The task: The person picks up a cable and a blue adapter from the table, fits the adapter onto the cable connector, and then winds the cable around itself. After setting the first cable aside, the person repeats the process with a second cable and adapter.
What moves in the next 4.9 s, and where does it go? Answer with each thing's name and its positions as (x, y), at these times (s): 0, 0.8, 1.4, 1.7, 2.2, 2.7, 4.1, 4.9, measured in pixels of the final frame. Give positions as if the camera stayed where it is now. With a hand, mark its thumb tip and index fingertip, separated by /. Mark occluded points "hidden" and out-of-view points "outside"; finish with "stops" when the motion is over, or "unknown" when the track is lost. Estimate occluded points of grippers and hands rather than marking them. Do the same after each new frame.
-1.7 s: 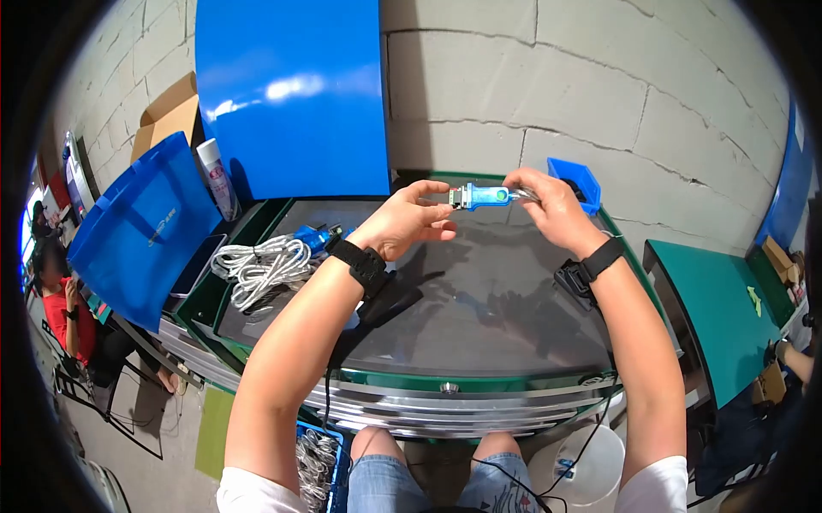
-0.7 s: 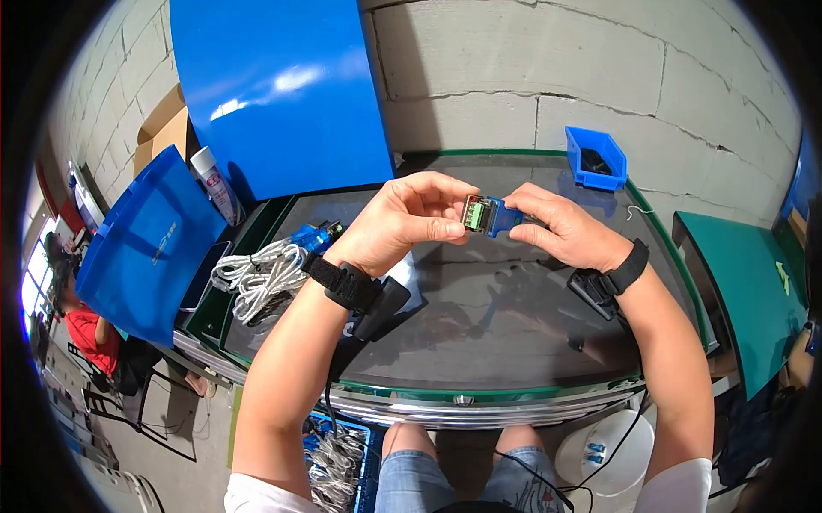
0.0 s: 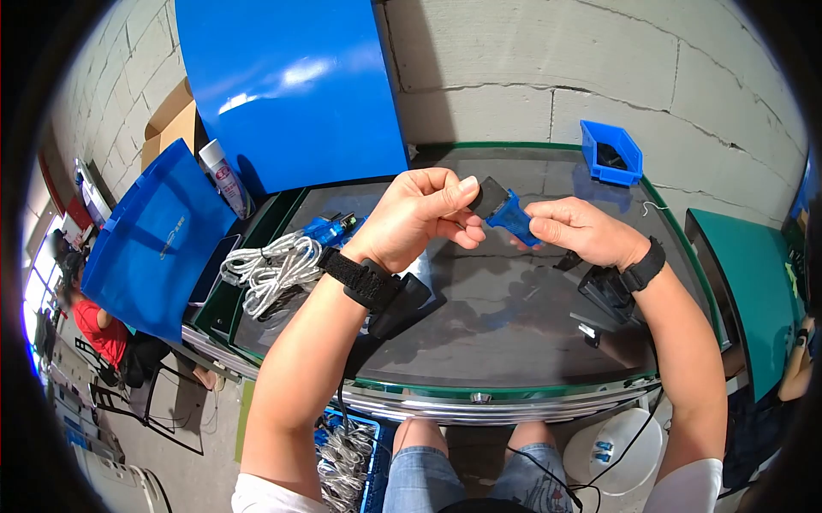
silver cable with blue connector: (516, 222) (532, 233) (527, 229) (525, 235) (531, 215) (532, 200) (514, 206) (509, 204)
green and red terminal adapter: (485, 196) (501, 223) (503, 235) (503, 242) (499, 220) (487, 196) (469, 202) (461, 197)
left hand: (471, 178)/(462, 204) (484, 201)/(485, 210) (489, 235)/(490, 213) (490, 245)/(490, 222) (493, 218)/(497, 201) (489, 201)/(488, 180) (475, 199)/(472, 190) (464, 188)/(463, 183)
right hand: (529, 222)/(518, 241) (526, 254)/(523, 242) (529, 249)/(510, 223) (528, 255)/(508, 229) (531, 235)/(522, 206) (531, 221)/(533, 192) (521, 226)/(520, 195) (522, 223)/(520, 190)

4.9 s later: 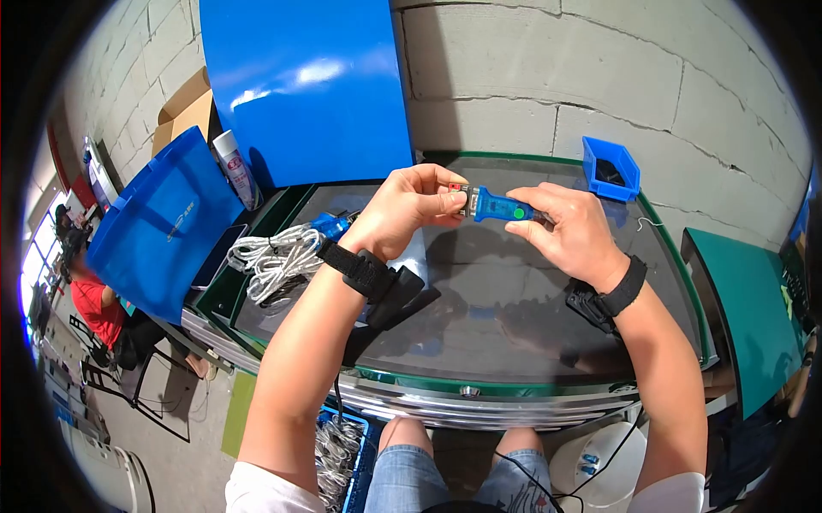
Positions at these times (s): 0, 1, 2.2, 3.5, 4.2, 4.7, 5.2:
green and red terminal adapter: (462, 200) (461, 201) (469, 205) (466, 209) (468, 202) (444, 173) (422, 145)
left hand: (465, 192)/(465, 188) (458, 194)/(469, 181) (475, 207)/(476, 186) (474, 207)/(469, 191) (479, 204)/(474, 185) (463, 178)/(451, 157) (493, 220)/(497, 181)
right hand: (517, 227)/(516, 197) (525, 230)/(523, 196) (521, 238)/(513, 208) (521, 239)/(515, 206) (517, 231)/(514, 205) (527, 234)/(512, 189) (497, 232)/(493, 187)

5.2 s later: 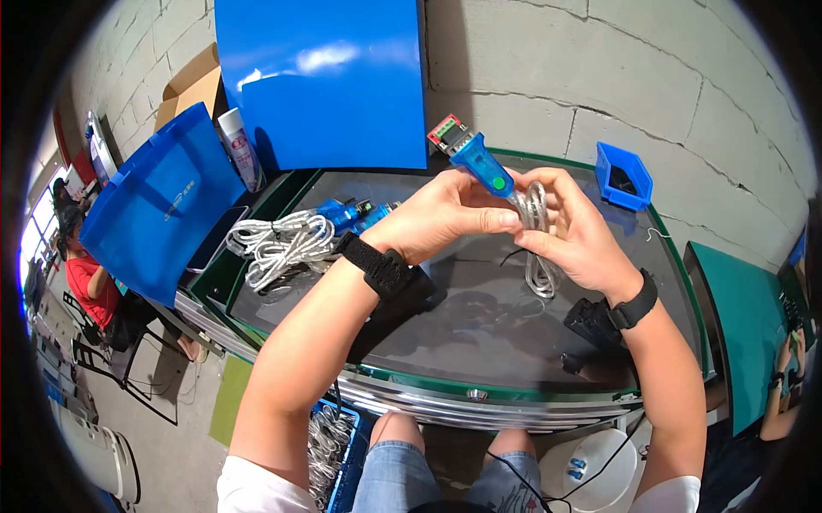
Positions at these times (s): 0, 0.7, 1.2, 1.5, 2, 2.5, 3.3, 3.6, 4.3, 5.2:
silver cable with blue connector: (529, 212) (536, 230) (540, 229) (534, 233) (534, 239) (519, 221) (529, 227) (529, 227) (528, 232) (523, 223)
green and red terminal adapter: (450, 135) (440, 138) (438, 141) (429, 141) (439, 133) (462, 114) (499, 119) (504, 120) (513, 118) (495, 124)
left hand: (521, 220)/(523, 180) (520, 211)/(517, 196) (540, 231)/(528, 208) (531, 227)/(523, 199) (533, 226)/(529, 205) (533, 245)/(532, 216) (533, 260)/(541, 204) (535, 258)/(540, 217) (532, 265)/(545, 208) (525, 255)/(535, 203)
right hand: (521, 233)/(519, 185) (549, 223)/(540, 189) (533, 217)/(549, 205) (545, 223)/(542, 202) (535, 220)/(549, 217) (551, 190)/(553, 204) (567, 194)/(555, 202) (561, 192)/(551, 209) (567, 190)/(551, 208) (560, 197)/(540, 195)

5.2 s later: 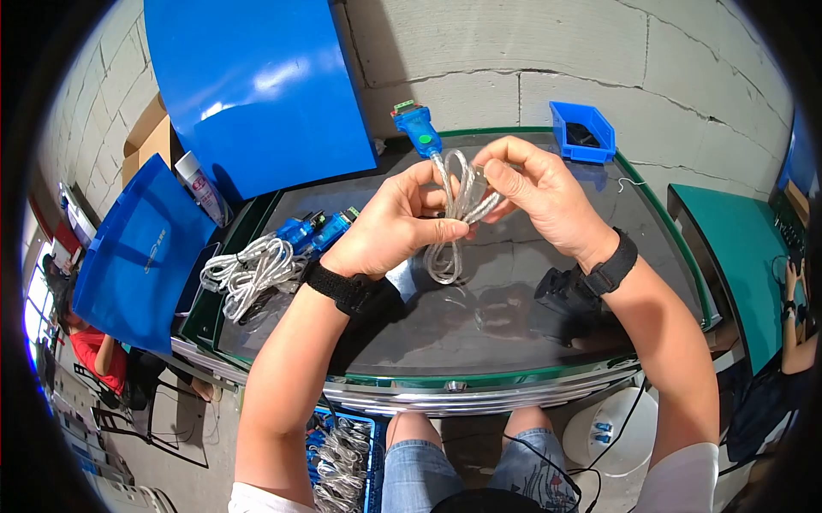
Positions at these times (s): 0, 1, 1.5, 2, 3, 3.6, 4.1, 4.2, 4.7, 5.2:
silver cable with blue connector: (457, 203) (440, 192) (428, 207) (446, 215) (421, 170) (424, 177) (428, 179) (424, 176) (423, 176) (407, 172)
left hand: (469, 235)/(471, 179) (473, 196)/(458, 181) (437, 174)/(458, 181) (461, 193)/(476, 202) (461, 206)/(426, 147) (436, 220)/(435, 158) (458, 223)/(448, 172) (455, 218)/(444, 166) (460, 212)/(440, 166) (434, 207)/(430, 164)
right hand: (486, 167)/(470, 170) (478, 186)/(478, 160) (477, 187)/(480, 165) (486, 166)/(492, 170) (468, 228)/(463, 195) (476, 205)/(458, 178) (468, 234)/(460, 184) (471, 234)/(457, 183) (473, 232)/(458, 204) (471, 197)/(469, 203)

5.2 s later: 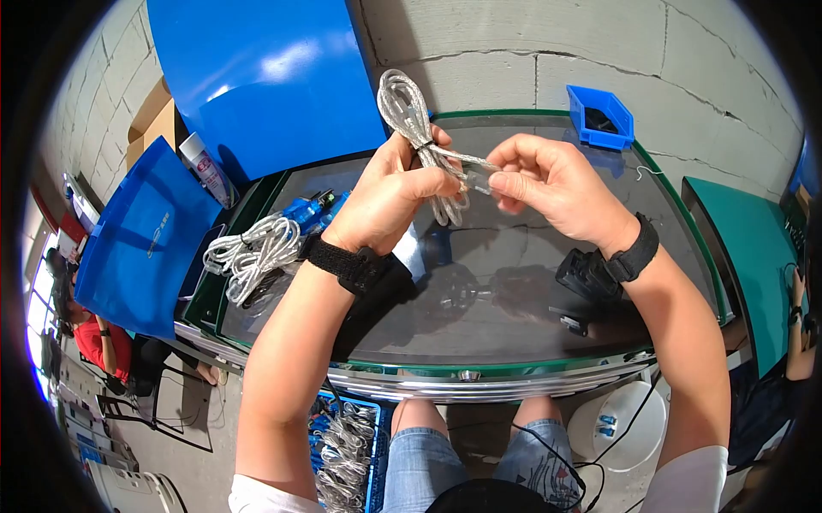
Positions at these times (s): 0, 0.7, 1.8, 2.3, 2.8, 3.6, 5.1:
silver cable with blue connector: (424, 146) (424, 156) (693, 196) (677, 404) (617, 420) hidden hidden
left hand: (452, 184)/(448, 139) (457, 186)/(448, 151) (492, 214)/(479, 185) (499, 235)/(492, 210) (501, 230)/(492, 203) (261, 251)/(263, 210) (451, 93)/(460, 104)
right hand: (492, 174)/(489, 181) (487, 195)/(495, 222) (721, 179)/(705, 135) (680, 401)/(679, 404) (624, 415)/(625, 415) (609, 420)/(613, 416) (549, 162)/(530, 122)

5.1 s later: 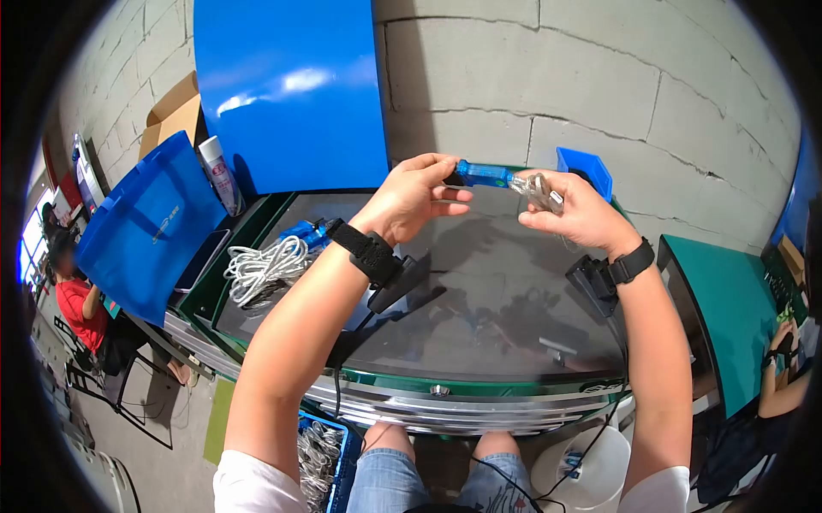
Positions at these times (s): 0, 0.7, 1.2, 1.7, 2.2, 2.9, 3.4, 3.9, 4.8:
silver cable with blue connector: (516, 183) (504, 217) (510, 221) (505, 223) (507, 233) (505, 251) (503, 239) (503, 229) (498, 218)
green and red terminal adapter: (452, 173) (451, 191) (472, 201) (469, 196) (460, 199) (490, 249) (483, 236) (465, 214) (458, 205)
left hand: (452, 154)/(458, 162) (459, 208)/(454, 178) (465, 214)/(471, 182) (459, 186)/(444, 198) (455, 178)/(443, 202) (466, 258)/(483, 225) (466, 248)/(480, 220) (466, 218)/(463, 199) (454, 202)/(456, 188)
right hand: (522, 219)/(512, 185) (508, 233)/(500, 193) (510, 240)/(510, 211) (512, 219)/(506, 223) (515, 214)/(498, 233) (496, 270)/(479, 244) (498, 256)/(493, 233) (503, 246)/(498, 221) (503, 234)/(502, 210)

